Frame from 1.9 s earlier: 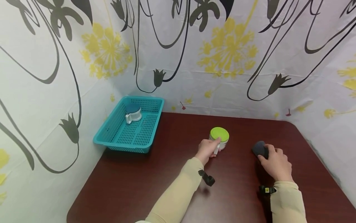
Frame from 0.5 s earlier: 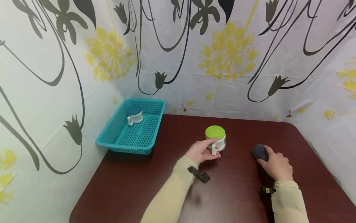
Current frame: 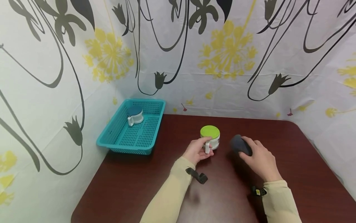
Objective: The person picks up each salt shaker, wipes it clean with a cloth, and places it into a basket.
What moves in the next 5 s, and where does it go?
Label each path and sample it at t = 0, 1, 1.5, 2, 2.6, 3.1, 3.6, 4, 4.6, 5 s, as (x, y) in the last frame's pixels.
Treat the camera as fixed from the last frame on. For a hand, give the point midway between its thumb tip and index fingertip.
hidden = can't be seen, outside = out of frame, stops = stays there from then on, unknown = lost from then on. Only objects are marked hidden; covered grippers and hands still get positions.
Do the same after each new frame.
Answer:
white salt shaker with green lid: (210, 137) (211, 131) (210, 132) (209, 135) (206, 135) (204, 136) (204, 140) (204, 141) stops
dark gray folded cloth: (241, 146) (221, 148) (220, 150) (226, 142) (219, 150) (218, 151) (223, 145) (222, 148) (221, 153) (222, 151)
left hand: (215, 142) (216, 136) (214, 136) (211, 140) (207, 140) (201, 140) (202, 142) (200, 143) stops
right hand: (245, 145) (225, 148) (225, 149) (230, 142) (224, 150) (223, 150) (228, 146) (227, 148) (225, 153) (227, 151)

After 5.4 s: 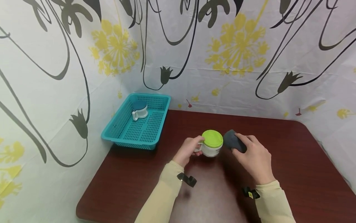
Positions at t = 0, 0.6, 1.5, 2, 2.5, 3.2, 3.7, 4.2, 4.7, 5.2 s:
white salt shaker with green lid: (212, 143) (213, 138) (212, 138) (217, 142) (216, 142) (215, 141) (216, 142) (216, 144) (218, 148) (217, 150)
dark gray folded cloth: (234, 141) (231, 140) (231, 140) (235, 135) (233, 140) (233, 140) (235, 139) (236, 134) (232, 138) (232, 140)
right hand: (238, 142) (234, 142) (234, 139) (239, 133) (234, 138) (234, 137) (236, 134) (240, 130) (232, 138) (232, 140)

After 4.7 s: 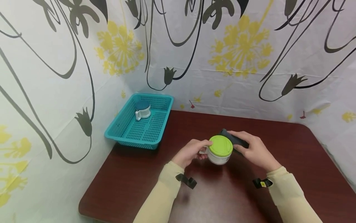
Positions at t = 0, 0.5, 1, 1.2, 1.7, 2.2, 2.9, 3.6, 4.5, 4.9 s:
white salt shaker with green lid: (220, 149) (219, 151) (220, 152) (220, 152) (220, 154) (220, 155) (223, 159) (222, 162) (224, 163) (219, 153)
dark gray folded cloth: (234, 139) (234, 141) (233, 135) (232, 134) (230, 141) (231, 143) (230, 139) (228, 146) (223, 143) (229, 137)
left hand: (215, 147) (214, 148) (215, 148) (215, 149) (214, 149) (214, 149) (213, 154) (211, 154) (211, 157) (210, 150)
right hand: (234, 139) (234, 142) (236, 135) (234, 135) (230, 142) (230, 144) (233, 140) (225, 149) (226, 144) (231, 135)

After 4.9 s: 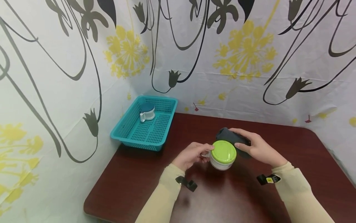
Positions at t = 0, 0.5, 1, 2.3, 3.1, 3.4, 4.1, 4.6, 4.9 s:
white salt shaker with green lid: (223, 155) (220, 148) (214, 137) (212, 137) (215, 140) (213, 139) (213, 143) (219, 147) (218, 146)
dark gray folded cloth: (233, 139) (232, 138) (232, 137) (228, 139) (231, 132) (227, 134) (220, 138) (225, 133) (225, 133)
left hand: (214, 152) (210, 146) (208, 143) (215, 145) (215, 148) (213, 148) (214, 152) (217, 156) (217, 155)
right hand: (235, 137) (236, 134) (238, 130) (230, 140) (234, 132) (229, 135) (224, 138) (229, 133) (227, 134)

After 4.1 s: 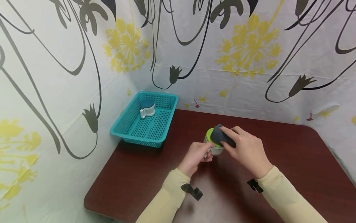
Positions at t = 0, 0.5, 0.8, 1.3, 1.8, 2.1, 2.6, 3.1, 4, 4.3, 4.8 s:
white salt shaker with green lid: (215, 141) (220, 146) (220, 145) (220, 150) (220, 152) (224, 149) (223, 150) (220, 149) (225, 148) (226, 147) (227, 144)
dark gray folded cloth: (221, 136) (227, 132) (226, 132) (220, 139) (218, 138) (225, 129) (225, 130) (223, 136) (225, 127) (231, 129) (236, 130)
left hand: (215, 151) (218, 155) (218, 154) (219, 154) (219, 155) (221, 157) (219, 156) (217, 151) (219, 154) (218, 153) (217, 150)
right hand: (225, 137) (231, 132) (229, 133) (222, 139) (220, 139) (228, 130) (229, 129) (225, 136) (228, 126) (233, 122) (240, 121)

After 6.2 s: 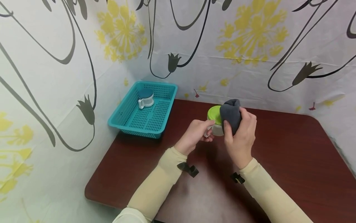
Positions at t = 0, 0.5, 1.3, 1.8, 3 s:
white salt shaker with green lid: (216, 120) (212, 115) (178, 91) (163, 91) (157, 103)
dark gray folded cloth: (231, 115) (243, 112) (264, 126) (271, 135) (289, 149)
left hand: (216, 128) (205, 123) (174, 92) (159, 88) (154, 102)
right hand: (237, 114) (249, 110) (270, 124) (278, 134) (298, 151)

